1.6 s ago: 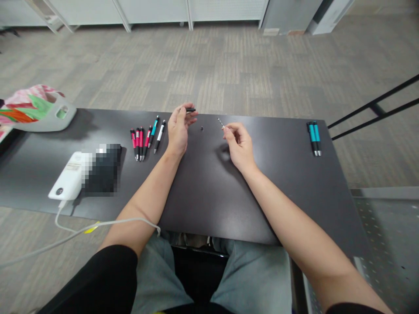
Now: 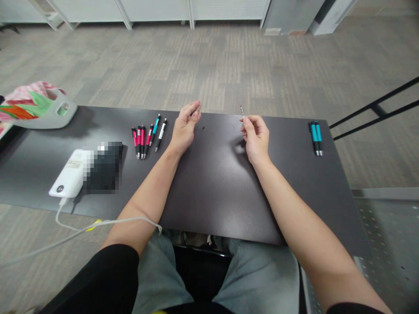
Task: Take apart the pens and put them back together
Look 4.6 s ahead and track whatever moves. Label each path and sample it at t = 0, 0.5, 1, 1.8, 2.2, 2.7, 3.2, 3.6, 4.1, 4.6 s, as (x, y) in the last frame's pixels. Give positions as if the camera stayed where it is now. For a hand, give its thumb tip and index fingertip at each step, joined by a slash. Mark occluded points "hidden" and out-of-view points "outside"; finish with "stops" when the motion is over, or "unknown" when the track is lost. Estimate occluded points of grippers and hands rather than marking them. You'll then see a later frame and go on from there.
black pen grip section: (194, 112) (189, 111) (194, 113) (203, 118) (214, 133) (227, 149) (227, 151) (218, 128) (210, 128) (209, 122)
white ink refill: (242, 113) (242, 114) (241, 114) (240, 114) (240, 114) (240, 114) (240, 113) (239, 114) (238, 116) (228, 125)
small pen spring: (242, 108) (240, 109) (240, 110) (239, 110) (239, 110) (239, 110) (238, 109) (238, 110) (236, 111) (224, 121)
left hand: (200, 104)/(200, 103) (191, 106)/(194, 102) (188, 106)/(190, 97) (202, 124)/(215, 107) (223, 142)/(236, 127) (224, 153)/(239, 147) (228, 159)/(233, 150) (220, 139)/(219, 125) (209, 136)/(213, 122) (222, 128)/(217, 119)
right hand: (240, 111)/(236, 122) (238, 111)/(235, 121) (238, 111)/(236, 121) (239, 113)/(236, 123) (238, 111)/(236, 123) (239, 113)/(237, 123) (237, 111)/(234, 121) (237, 112)/(234, 122) (234, 113)/(234, 124) (223, 122)/(230, 131)

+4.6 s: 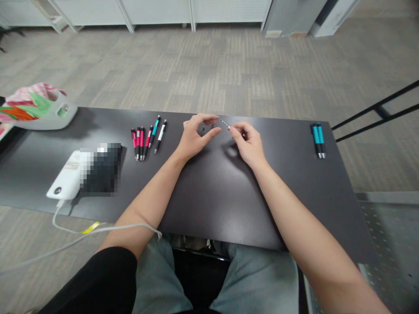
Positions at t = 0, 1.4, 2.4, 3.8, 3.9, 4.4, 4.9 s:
teal pen barrel: (244, 134) hidden (243, 133) (248, 132) (245, 135) (242, 134) (237, 129)
white ink refill: (228, 126) (229, 122) (220, 121) (223, 131) stops
small pen spring: (224, 122) (218, 129) stops
left hand: (222, 129)/(218, 120) (215, 134)/(222, 124) (217, 116)/(219, 118) (218, 133)/(226, 127) (217, 133)/(225, 127) (225, 141)/(231, 139) (221, 135)/(226, 132)
right hand: (223, 124)/(231, 133) (226, 121)/(232, 130) (226, 123)/(230, 127) (236, 132)/(242, 131) (237, 137)/(238, 134) (233, 138)/(239, 123) (227, 131)/(233, 117)

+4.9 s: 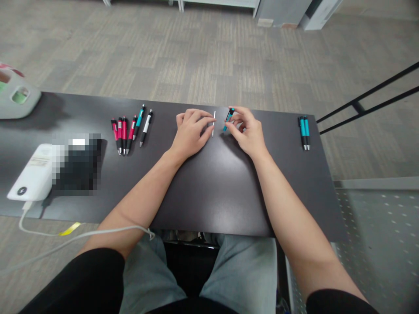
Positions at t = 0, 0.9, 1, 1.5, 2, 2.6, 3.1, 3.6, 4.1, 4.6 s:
white ink refill: (213, 123) (213, 123) (213, 123) (213, 123) (213, 123) (213, 123) (213, 123) (208, 148) (200, 154) (198, 142)
small pen spring: (208, 124) (208, 124) (208, 124) (208, 124) (208, 124) (208, 125) hidden hidden hidden (191, 142)
left hand: (211, 127)/(217, 124) (182, 110)/(186, 109) (183, 110)/(186, 108) (182, 105)/(183, 103) (200, 120)/(199, 116) (208, 130)/(208, 128) (200, 115)/(199, 108) (186, 121)/(188, 116) (183, 142)/(183, 142) (191, 145)/(187, 143)
right hand: (218, 122)/(224, 108) (219, 132)/(220, 125) (221, 126)/(223, 121) (229, 118)/(231, 120) (227, 119)/(227, 121) (224, 121)/(225, 122) (214, 137)/(211, 132) (199, 155)/(203, 153) (196, 153)/(201, 152) (198, 144)/(201, 145)

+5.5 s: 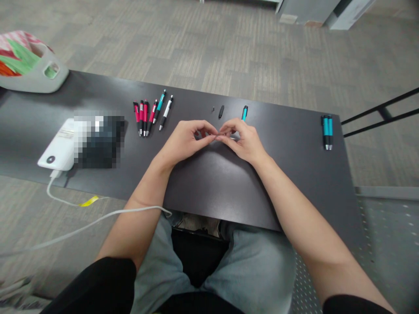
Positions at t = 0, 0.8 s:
white ink refill: (217, 135) (212, 126)
left hand: (220, 137)/(213, 137) (205, 128)/(203, 129)
right hand: (211, 139)/(217, 133) (244, 122)/(243, 123)

